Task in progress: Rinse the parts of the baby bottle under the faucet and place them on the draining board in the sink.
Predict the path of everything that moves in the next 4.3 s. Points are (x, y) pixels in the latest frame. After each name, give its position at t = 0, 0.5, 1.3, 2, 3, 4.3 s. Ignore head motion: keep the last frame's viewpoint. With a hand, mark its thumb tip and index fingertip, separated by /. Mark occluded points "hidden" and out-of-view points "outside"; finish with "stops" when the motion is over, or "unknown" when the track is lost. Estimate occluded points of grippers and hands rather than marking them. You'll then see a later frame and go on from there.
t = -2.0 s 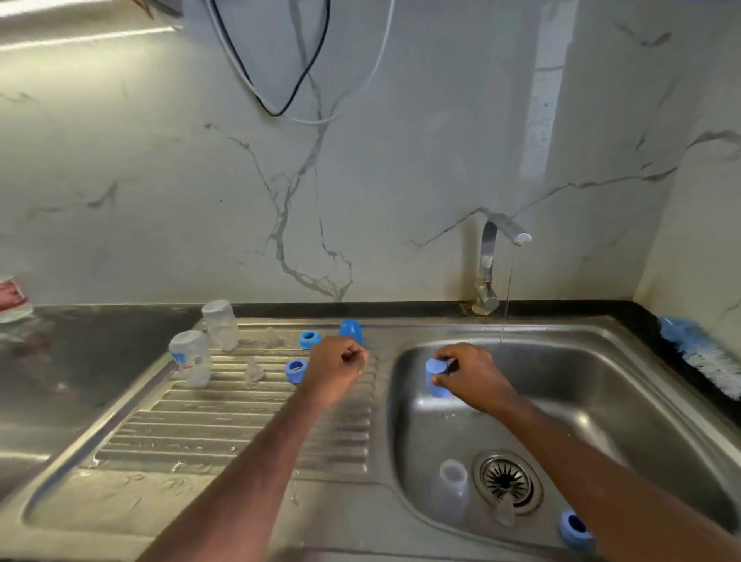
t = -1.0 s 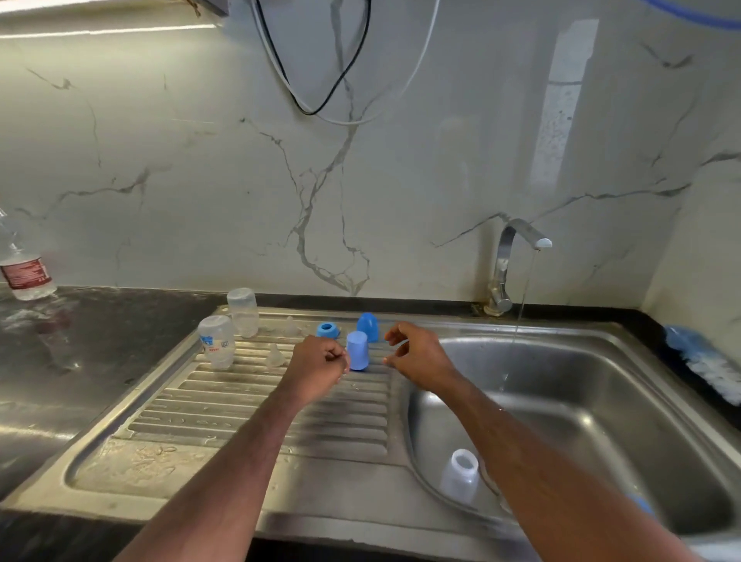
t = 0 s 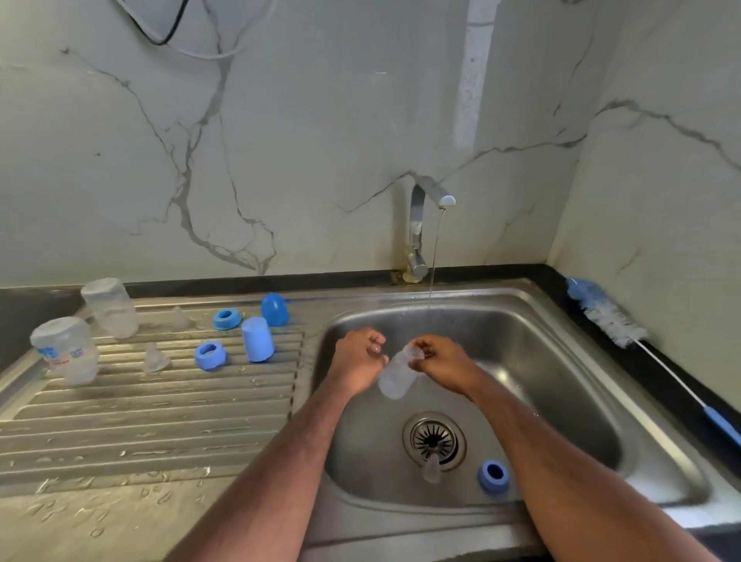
small clear baby bottle: (399, 372) (425, 345) (431, 328) (430, 332) (425, 327) (422, 373)
left hand: (383, 362)/(385, 347) (420, 344)/(427, 350) (425, 325)/(419, 323) (418, 319)/(424, 326) (420, 327)/(434, 342) (394, 358)/(401, 365)
right hand: (410, 364)/(409, 348) (428, 321)/(425, 326) (444, 310)/(437, 325) (447, 316)/(434, 330) (423, 301)/(413, 311) (416, 373)/(423, 359)

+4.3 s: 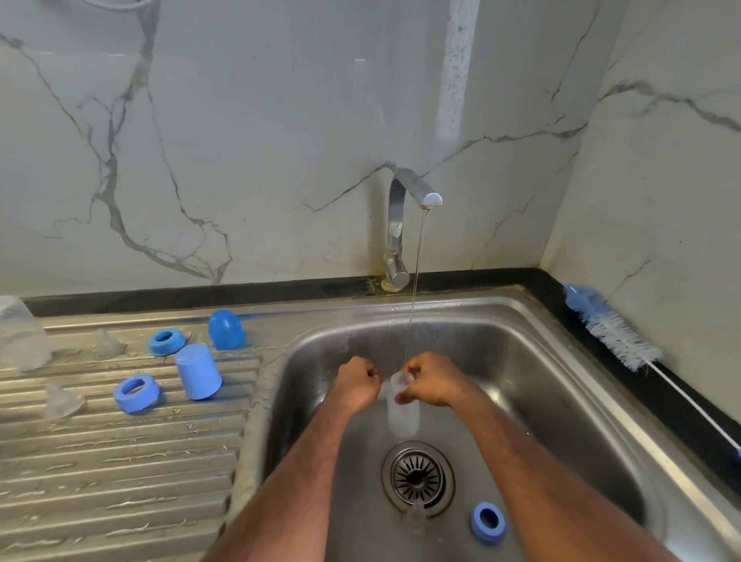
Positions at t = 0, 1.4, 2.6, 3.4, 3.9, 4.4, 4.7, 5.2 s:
small clear baby bottle: (403, 404) (408, 376) (413, 364) (402, 384) (396, 379) (403, 362) (408, 356) (401, 385)
left hand: (371, 382)/(379, 390) (418, 377)/(409, 374) (423, 367)/(414, 344) (397, 407)/(390, 377) (400, 407)/(389, 372) (397, 354)/(412, 374) (411, 364)/(411, 362) (375, 386)/(369, 409)
right hand: (396, 401)/(404, 382) (395, 345)/(396, 352) (425, 367)/(409, 395) (390, 377)/(393, 361) (389, 379)/(389, 354) (391, 348)/(389, 347) (413, 334)/(404, 341) (386, 395)/(403, 366)

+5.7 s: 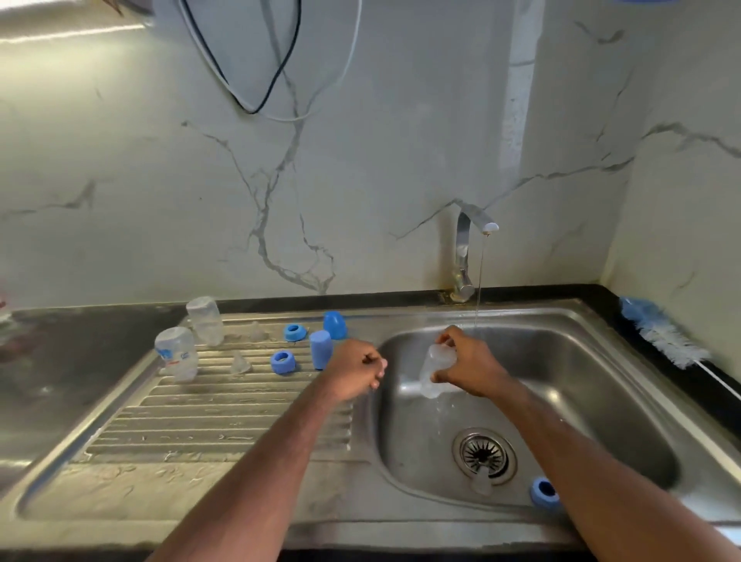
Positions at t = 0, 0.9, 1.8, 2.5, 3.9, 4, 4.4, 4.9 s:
small clear baby bottle: (437, 370) (151, 375) (106, 399) (118, 395) hidden hidden hidden hidden
clear silicone bottle nipple: (482, 480) (482, 480) (482, 480) (482, 480) (466, 373) (468, 372) (464, 356) (470, 362)
left hand: (375, 365)/(377, 377) (116, 409)/(113, 424) (94, 425)/(91, 439) (348, 378)/(342, 379) (462, 375)/(465, 362) (466, 376)/(468, 363) (463, 355)/(464, 359) (451, 358)/(459, 364)
right hand: (433, 379)/(438, 345) (155, 386)/(175, 333) (127, 406)/(147, 348) (392, 373)/(386, 372) (481, 369)/(473, 370) (482, 364)/(472, 366) (464, 348)/(453, 351) (464, 372)/(466, 360)

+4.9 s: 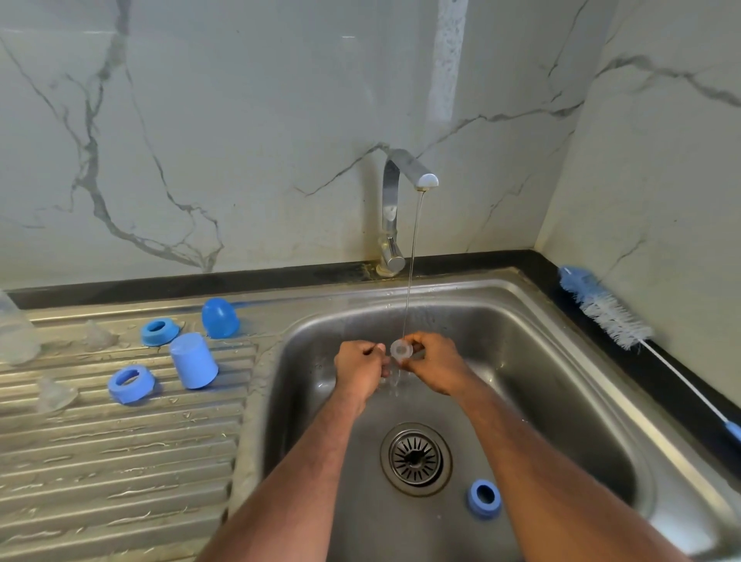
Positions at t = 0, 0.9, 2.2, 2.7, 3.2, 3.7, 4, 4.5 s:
clear silicone bottle nipple: (401, 351) (401, 357) (389, 349) (389, 350) (399, 349) (397, 353) (395, 349) (405, 336)
left hand: (379, 349)/(388, 356) (404, 372)/(397, 358) (388, 351)/(397, 362) (384, 353)/(392, 364) (402, 343)/(401, 344) (393, 352)/(401, 359) (395, 355)/(403, 354) (384, 361)/(388, 342)
right hand: (393, 365)/(396, 348) (404, 364)/(393, 360) (396, 341)/(380, 349) (389, 343)/(374, 338) (400, 337)/(390, 353) (397, 336)/(396, 365) (401, 336)/(390, 351) (396, 344)/(399, 324)

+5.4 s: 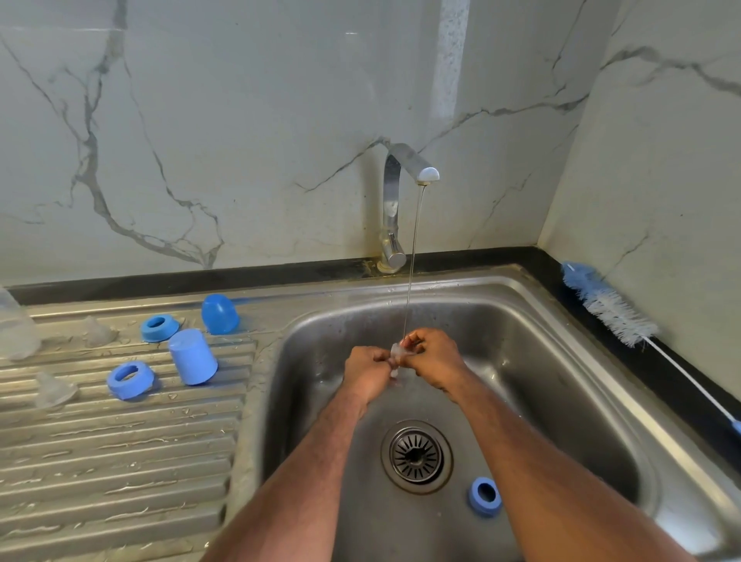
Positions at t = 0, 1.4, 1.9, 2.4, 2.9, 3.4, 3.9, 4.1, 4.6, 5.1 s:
clear silicone bottle nipple: (398, 353) (403, 347) (378, 350) (221, 350) (122, 387) (87, 394) (50, 402) stops
blue bottle screw ring: (485, 496) (485, 496) (485, 496) (485, 496) (485, 496) (485, 496) (485, 496) (485, 496) (485, 496) (424, 401)
left hand: (393, 361)/(400, 362) (378, 377)/(387, 377) (285, 387)/(293, 401) outside outside outside/(1, 455) (373, 387)/(372, 398) (413, 402)/(417, 416) (392, 394)/(397, 407) (386, 380)/(393, 379)
right hand: (391, 360)/(400, 348) (412, 348)/(411, 338) (375, 373)/(374, 365) (138, 395)/(140, 380) outside (119, 399)/(106, 395) (434, 399)/(421, 392) (464, 448)/(458, 435) (485, 510)/(481, 476) (422, 411)/(422, 396)

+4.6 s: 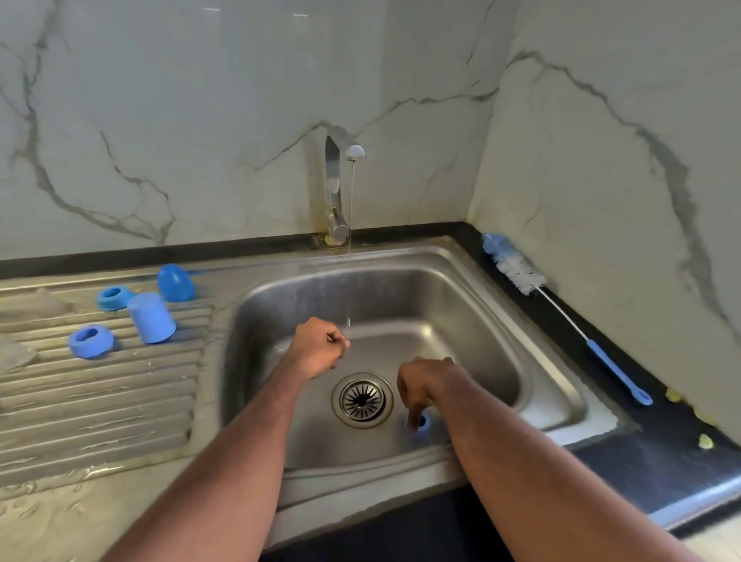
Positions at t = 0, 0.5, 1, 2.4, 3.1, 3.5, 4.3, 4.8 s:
blue bottle screw ring: (419, 425) (366, 351) (343, 308) (343, 292) (338, 297) (348, 303) (341, 299) (346, 312)
left hand: (338, 346)/(342, 355) (333, 336)/(339, 334) (349, 324)/(351, 325) (344, 301)/(343, 283) (353, 301)/(339, 287) (352, 311)/(360, 299) (352, 310)/(340, 284) (327, 320)/(323, 291)
right hand: (414, 430)/(412, 406) (365, 360)/(365, 349) (344, 305)/(334, 303) (344, 289)/(341, 285) (343, 286)/(335, 300) (350, 288)/(340, 299) (342, 292)/(336, 288) (339, 326)/(343, 307)

